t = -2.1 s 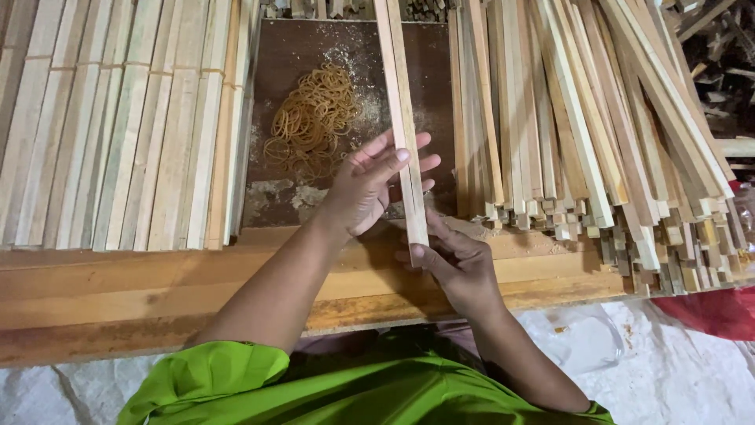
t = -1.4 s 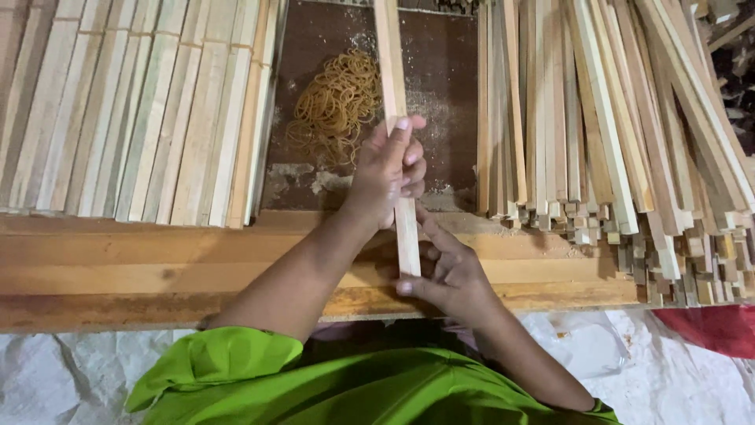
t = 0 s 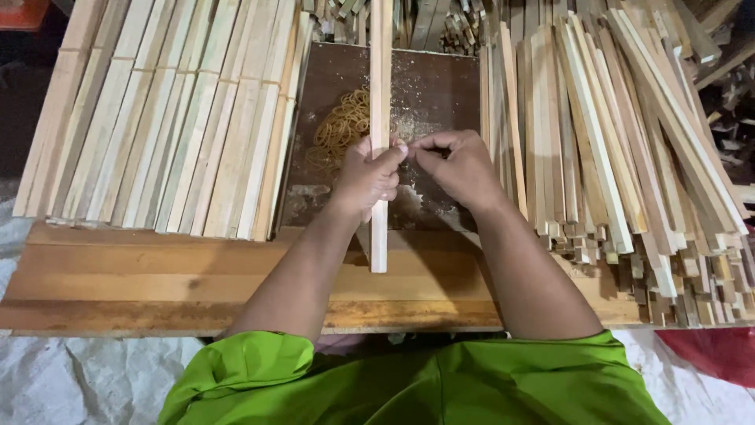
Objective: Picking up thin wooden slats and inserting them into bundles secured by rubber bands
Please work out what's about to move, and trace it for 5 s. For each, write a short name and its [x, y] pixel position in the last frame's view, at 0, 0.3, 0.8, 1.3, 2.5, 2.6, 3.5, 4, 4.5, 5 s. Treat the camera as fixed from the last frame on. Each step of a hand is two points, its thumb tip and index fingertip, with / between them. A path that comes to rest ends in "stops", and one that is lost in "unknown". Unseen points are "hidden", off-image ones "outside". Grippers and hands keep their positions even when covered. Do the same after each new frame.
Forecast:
pair of pale wooden slats: [380, 112] [375, 115] [389, 118] [384, 122] [426, 118] [428, 126] [409, 119] [426, 124] [393, 118] [454, 82]
tan rubber band: [408, 145] [414, 139] [438, 136] [419, 143] outside [463, 3] outside [447, 31] [394, 73] [472, 29]
left hand: [403, 150]/[395, 149] [408, 147]/[397, 148] [416, 156]/[403, 153] [416, 150]/[408, 152] [424, 158]/[437, 173] [425, 158]/[434, 178] [411, 151]/[421, 163] [423, 161]/[441, 166] [399, 143]/[418, 148] [429, 163]/[443, 179]
right hand: [413, 154]/[407, 150] [430, 131]/[428, 134] [454, 112]/[449, 119] [423, 135]/[420, 141] outside outside outside outside [395, 51]/[376, 71] outside

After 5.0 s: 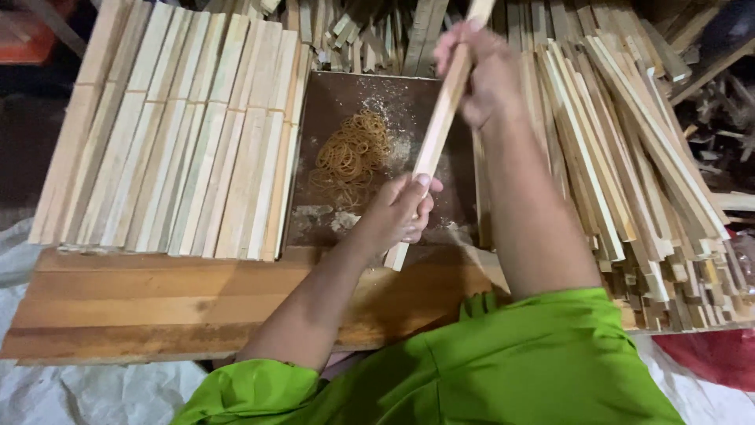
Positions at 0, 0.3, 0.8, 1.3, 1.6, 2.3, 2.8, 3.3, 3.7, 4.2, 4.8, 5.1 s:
pair of pale wooden slats: [446, 104] [444, 104] [421, 110] [422, 104] [411, 102] [143, 94] [112, 102] stops
pair of orange and pink wooden slats: [500, 130] [500, 130] [500, 130] [500, 130] [500, 130] [500, 130] [500, 130] [500, 130] [500, 130] [500, 130] [449, 144] [461, 146]
tan rubber band: [461, 57] [454, 72] [423, 101] [424, 97] [412, 94] [147, 72] [113, 85] stops
left hand: [426, 178]/[440, 193] [426, 176]/[439, 192] [415, 169]/[431, 181] [418, 168]/[435, 180] [410, 165]/[427, 175] [106, 242]/[68, 225] [67, 222]/[24, 204] [76, 226]/[26, 205] [290, 224]/[264, 195] [501, 227]/[496, 212] [465, 193]/[463, 188] [473, 201]/[470, 194]
right hand: [479, 21]/[455, 32] [473, 42]/[441, 55] [441, 94]/[411, 109] [430, 91]/[421, 92] [420, 96]/[419, 99] [121, 63]/[149, 54] [97, 81]/[117, 77] [129, 46]/[138, 39] [437, 135]/[449, 116] [511, 218]/[525, 222] [505, 246]/[526, 228] [503, 253]/[518, 238]

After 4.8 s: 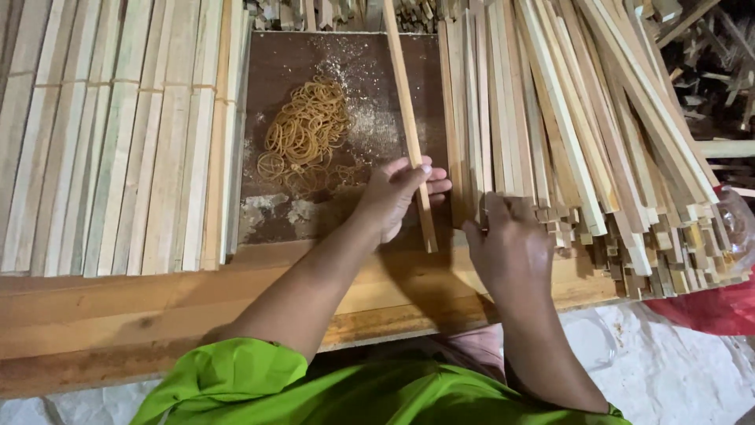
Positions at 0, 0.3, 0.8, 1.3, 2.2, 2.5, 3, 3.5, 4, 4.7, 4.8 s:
pair of orange and pink wooden slats: [407, 112] [421, 114] [423, 127] [408, 105] [372, 108] [385, 108] [385, 101] [287, 131] [324, 153] [362, 161] [375, 157]
tan rubber band: hidden hidden hidden hidden hidden hidden hidden [348, 185] [352, 133] [406, 26] [416, 5]
left hand: [426, 169]/[426, 161] [435, 177]/[434, 168] [431, 181]/[431, 172] [420, 151]/[427, 140] [373, 120]/[404, 130] [387, 125]/[416, 140] [383, 125]/[414, 135] [273, 103]/[303, 113] [339, 127]/[339, 129] [367, 142]/[390, 164] [375, 148]/[399, 164]
right hand: [471, 225]/[492, 204] [470, 231]/[485, 214] [463, 214]/[473, 215] [428, 235]/[432, 247] [398, 277]/[404, 224] [397, 283]/[406, 225] [377, 274]/[380, 243] [349, 202]/[346, 198] [349, 146]/[347, 143] [409, 20]/outside outside

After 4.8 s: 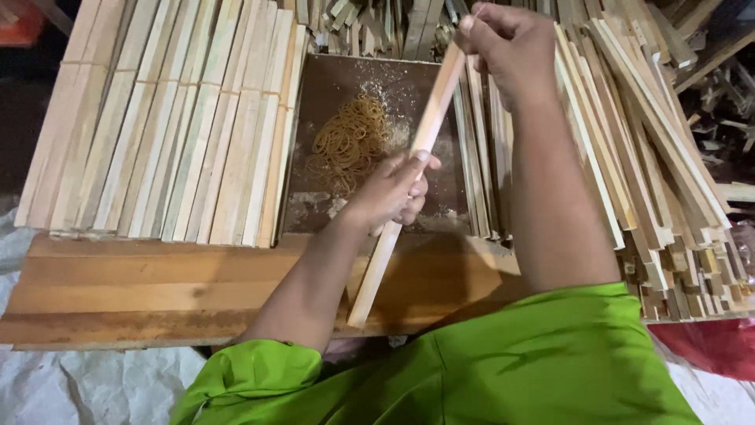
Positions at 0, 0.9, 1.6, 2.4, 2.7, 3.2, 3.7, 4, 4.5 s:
pair of orange and pink wooden slats: [416, 163] [395, 160] [396, 162] [457, 106] [477, 105] [460, 114] [446, 106] [406, 81] [163, 88]
tan rubber band: [467, 35] [431, 41] [398, 104] [465, 84] [494, 77] [471, 105] [454, 94] [398, 66] [136, 54]
left hand: [421, 152]/[439, 170] [395, 138]/[415, 152] [403, 140]/[416, 153] [434, 165]/[447, 182] [443, 172]/[454, 190] [440, 168]/[451, 185] [433, 160]/[447, 177] [396, 136]/[413, 150] [136, 214]/[99, 200]
right hand: [465, 28]/[467, 19] [437, 42]/[438, 19] [394, 88]/[379, 106] [473, 67]/[450, 79] [515, 37]/[486, 43] [486, 85]/[447, 94] [458, 89]/[456, 90] [400, 59]/[406, 65] [145, 52]/[170, 30]

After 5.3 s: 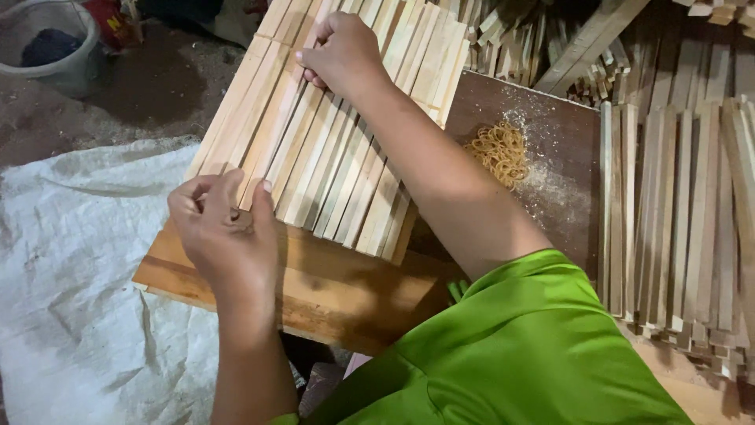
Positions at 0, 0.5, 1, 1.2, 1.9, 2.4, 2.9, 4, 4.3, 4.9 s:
pair of light beige wooden slats: hidden hidden [688, 217] [688, 217] [620, 196] [620, 208] [658, 206] [646, 199] [653, 201] [550, 186]
tan rubber band: [297, 53] [335, 78] hidden hidden hidden hidden hidden hidden hidden hidden
left hand: [257, 183]/[237, 172] [261, 191]/[214, 170] [630, 294]/[620, 247] [624, 288]/[609, 260] [592, 236]/[580, 228] [588, 237]/[583, 236] [607, 237]/[608, 228] [603, 207]/[609, 218] [613, 215]/[617, 225] [542, 147]/[551, 162]
right hand: [303, 50]/[318, 46] [497, 165]/[490, 154] [620, 291]/[647, 304] [628, 311]/[639, 303] [631, 302]/[660, 299] [658, 299]/[674, 298] [614, 293]/[619, 284] [549, 330]/[600, 279] [553, 311]/[544, 307] [537, 301]/[533, 311]

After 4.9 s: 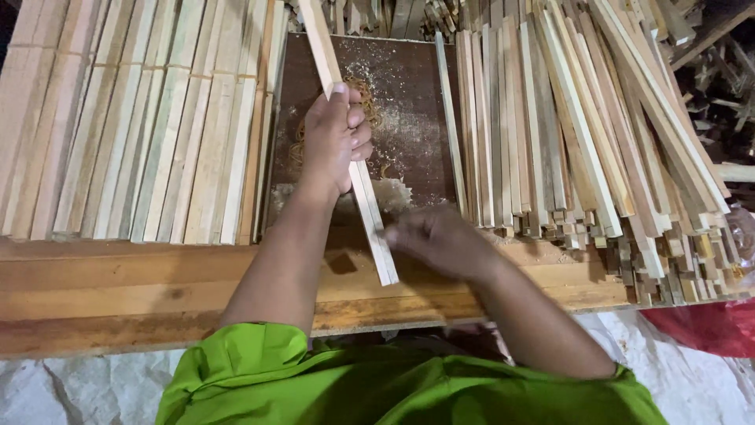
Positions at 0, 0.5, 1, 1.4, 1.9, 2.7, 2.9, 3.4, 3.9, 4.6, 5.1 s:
pair of light beige wooden slats: [342, 118] [362, 147] [374, 143] [381, 142] [373, 139] [381, 135] [385, 137] [334, 111] [341, 113] [408, 168] [381, 152]
tan rubber band: [382, 234] [393, 131] [409, 131] [415, 128] [411, 122] [423, 131] [431, 125] [385, 215] [381, 216] [426, 30] [387, 16]
left hand: [339, 84]/[359, 96] [384, 120]/[379, 128] [402, 126]/[392, 127] [408, 134]/[396, 136] [404, 123]/[401, 129] [409, 128]/[383, 126] [411, 127]/[407, 130] [327, 82]/[355, 92] [334, 86]/[360, 93] [413, 124]/[427, 142] [376, 101]/[391, 116]
right hand: [385, 232]/[391, 243] [398, 146]/[395, 146] [412, 133]/[407, 140] [420, 125]/[415, 132] [440, 113]/[432, 120] [439, 113]/[432, 128] [459, 103]/[457, 132] [377, 226]/[398, 220] [384, 218]/[380, 218] [407, 27]/[424, 24] [390, 18]/outside

